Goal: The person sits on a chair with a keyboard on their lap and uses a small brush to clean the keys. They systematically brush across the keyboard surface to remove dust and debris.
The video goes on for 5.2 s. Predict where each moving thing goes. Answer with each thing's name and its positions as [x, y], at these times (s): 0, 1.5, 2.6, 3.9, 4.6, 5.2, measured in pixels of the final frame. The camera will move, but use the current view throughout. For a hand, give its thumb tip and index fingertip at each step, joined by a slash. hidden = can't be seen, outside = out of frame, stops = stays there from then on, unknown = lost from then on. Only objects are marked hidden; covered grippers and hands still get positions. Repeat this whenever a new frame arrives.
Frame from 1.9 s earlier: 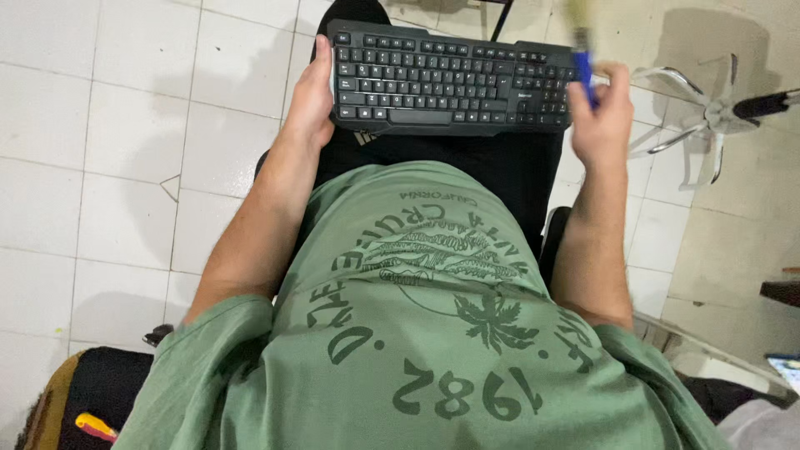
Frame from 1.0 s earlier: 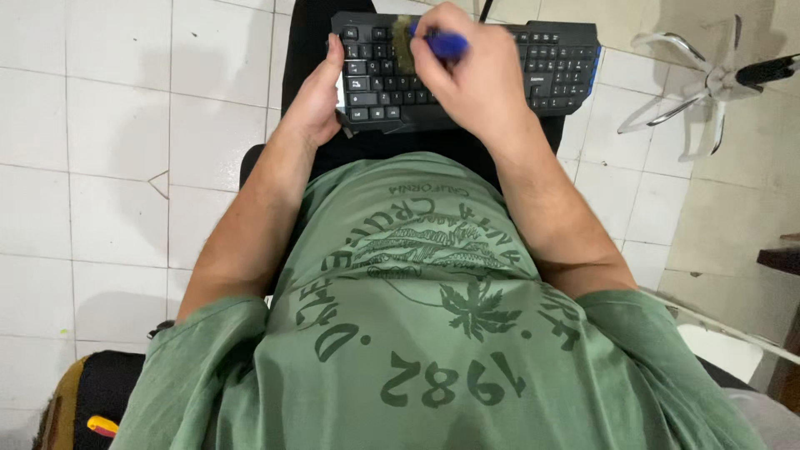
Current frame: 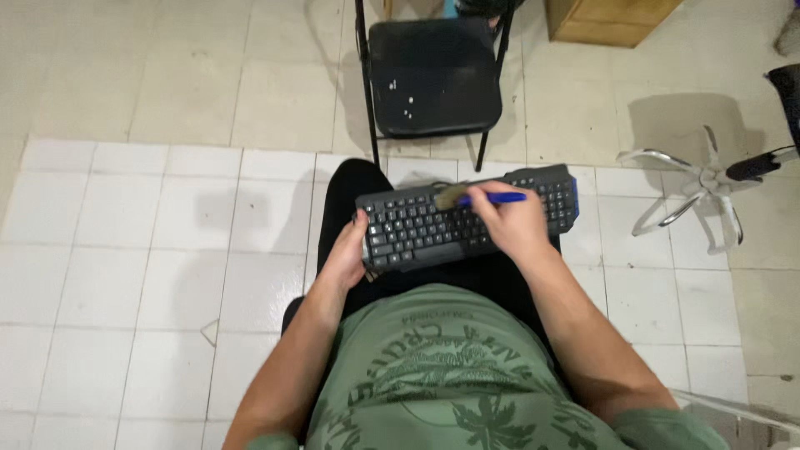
small blue-handled brush: [478, 199] [501, 215] [443, 227] [440, 236] [437, 217] [453, 217]
left hand: [364, 209]/[384, 215] [352, 209]/[383, 210] [362, 204]/[394, 211] [373, 202]/[391, 210] [380, 202]/[394, 213] [396, 213]/[395, 217]
right hand: [473, 192]/[470, 193] [492, 211]/[494, 211] [425, 228]/[419, 222] [421, 230]/[426, 247] [417, 212]/[418, 226] [433, 207]/[436, 230]

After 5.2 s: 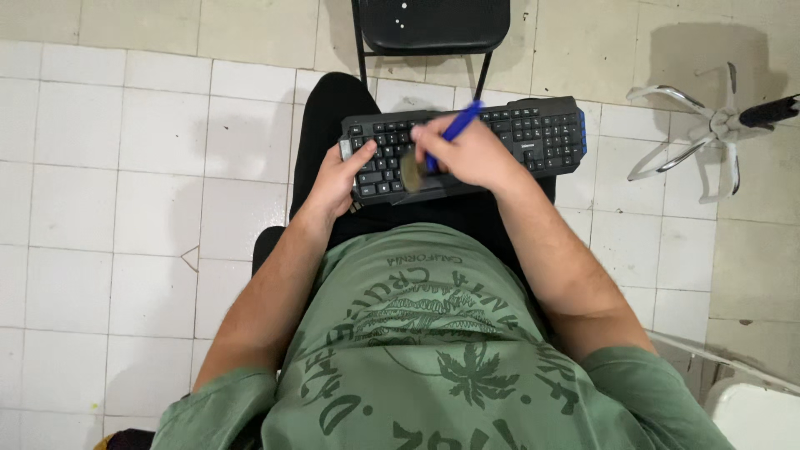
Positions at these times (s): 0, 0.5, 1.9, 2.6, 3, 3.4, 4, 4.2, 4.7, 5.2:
black keyboard with blue trim: [462, 151] [464, 148] [465, 147] [465, 148] [464, 152] [493, 176] [544, 195] [500, 202] [454, 186] [462, 181]
small blue-handled brush: [439, 145] [462, 133] [481, 129] [498, 138] [503, 156] [543, 181] [617, 216] [578, 220] [502, 193] [495, 173]
left hand: [377, 138]/[376, 143] [379, 139]/[372, 134] [379, 132]/[365, 113] [381, 137]/[362, 119] [377, 137]/[361, 118] [417, 167]/[399, 145] [480, 179]/[459, 135] [413, 192]/[392, 159] [369, 167]/[350, 142] [371, 158]/[363, 133]
right hand: [416, 132]/[418, 159] [440, 119]/[440, 134] [461, 134]/[453, 138] [478, 135]/[477, 129] [486, 144]/[486, 136] [527, 167]/[526, 158] [591, 188]/[581, 183] [553, 197]/[544, 188] [479, 181]/[477, 171] [468, 165]/[464, 163]

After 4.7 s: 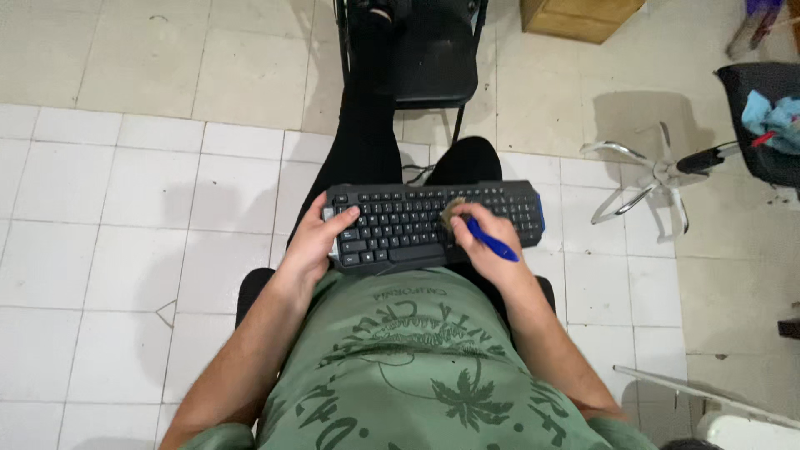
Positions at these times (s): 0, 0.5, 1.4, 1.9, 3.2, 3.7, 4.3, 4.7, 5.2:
black keyboard with blue trim: [434, 228] [441, 223] [445, 225] [446, 219] [446, 224] [446, 219] [457, 224] [481, 249] [437, 206]
small blue-handled brush: [476, 230] [469, 213] [443, 213] [423, 212] [451, 208] [447, 197] [464, 208] [432, 258] [421, 231]
left hand: [355, 211]/[337, 191] [357, 203]/[349, 183] [369, 207]/[357, 190] [368, 198]/[353, 180] [363, 198]/[352, 187] [362, 195]/[352, 186] [356, 194]/[352, 184] [348, 198]/[354, 191] [320, 196]/[317, 185]
right hand: [456, 220]/[453, 211] [445, 206]/[441, 205] [416, 216]/[411, 224] [399, 221]/[396, 223] [434, 219]/[433, 225] [427, 203]/[424, 203] [437, 216]/[436, 210] [405, 260]/[406, 254] [394, 235]/[392, 224]

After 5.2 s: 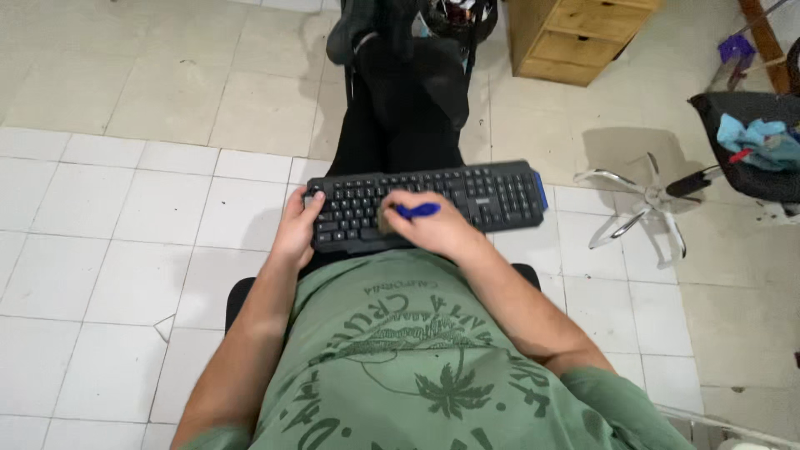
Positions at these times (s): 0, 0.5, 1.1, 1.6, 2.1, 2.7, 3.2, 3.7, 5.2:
black keyboard with blue trim: [428, 206] [430, 204] [431, 210] [430, 210] [429, 206] [429, 203] [420, 206] [403, 213] [403, 209]
small blue-handled brush: [408, 214] [433, 179] [502, 169] [516, 166] [505, 180] [435, 197] [452, 203] [497, 184] [442, 220]
left hand: [317, 192]/[315, 185] [329, 198]/[320, 182] [334, 197]/[325, 187] [415, 227]/[388, 178] [408, 240]/[380, 182] [401, 248]/[375, 187] [400, 236]/[364, 187] [371, 234]/[352, 189] [374, 200]/[357, 173]
right hand: [382, 216]/[381, 208] [417, 184]/[406, 193] [483, 155]/[491, 184] [492, 161]/[504, 175] [474, 166]/[485, 179] [402, 195]/[415, 196] [420, 198]/[427, 212] [476, 193]/[475, 190] [422, 224]/[415, 223]

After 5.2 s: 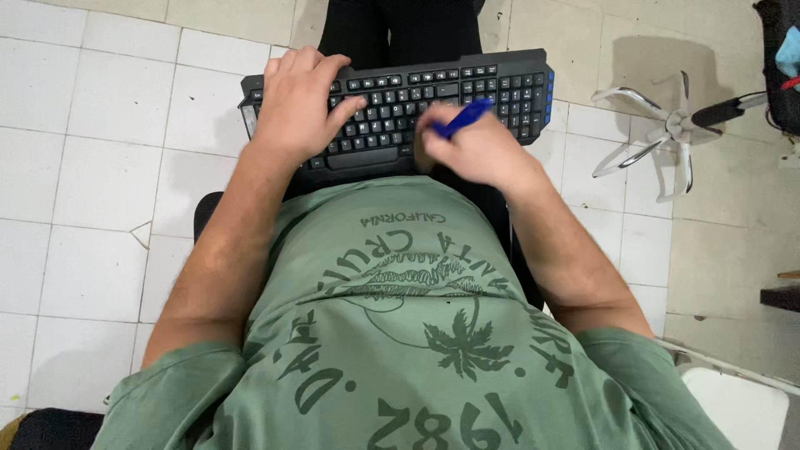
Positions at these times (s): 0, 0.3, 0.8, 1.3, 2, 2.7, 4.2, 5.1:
black keyboard with blue trim: [400, 114] [402, 114] [403, 116] [399, 105] [398, 104] [399, 106] [393, 107] [416, 121]
small blue-handled brush: [448, 130] [432, 127] [424, 139] [461, 128] [433, 116] [329, 150] [434, 83] [409, 115]
left hand: [365, 99]/[345, 60] [369, 100]/[351, 60] [368, 103]/[349, 69] [353, 89]/[327, 82] [355, 87]/[329, 87] [360, 91]/[335, 89] [357, 96]/[330, 85] [373, 100]/[358, 87]
right hand: [423, 134]/[414, 132] [406, 126]/[403, 134] [399, 142]/[389, 139] [428, 147]/[435, 115] [403, 123]/[417, 123] [303, 172]/[310, 164] [392, 117]/[416, 112] [381, 145]/[401, 134]

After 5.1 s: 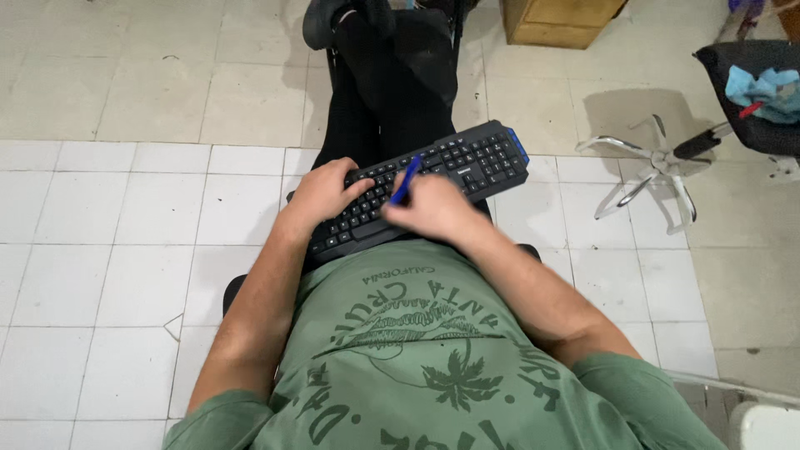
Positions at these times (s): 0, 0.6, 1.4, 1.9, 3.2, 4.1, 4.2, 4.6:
small blue-handled brush: [400, 189] [447, 157] [393, 182] [383, 192] [438, 154] [451, 152] [437, 163] [455, 158]
left hand: [370, 180]/[358, 171] [370, 181]/[356, 169] [402, 242]/[370, 173] [401, 242]/[372, 172] [392, 238]/[370, 167] [393, 238]/[370, 168] [393, 239]/[370, 169] [386, 243]/[371, 169]
right hand: [378, 216]/[396, 205] [421, 187]/[436, 179] [378, 203]/[406, 195] [372, 213]/[384, 207] [410, 183]/[430, 184] [426, 171]/[451, 170] [411, 182]/[430, 186] [430, 165]/[442, 147]

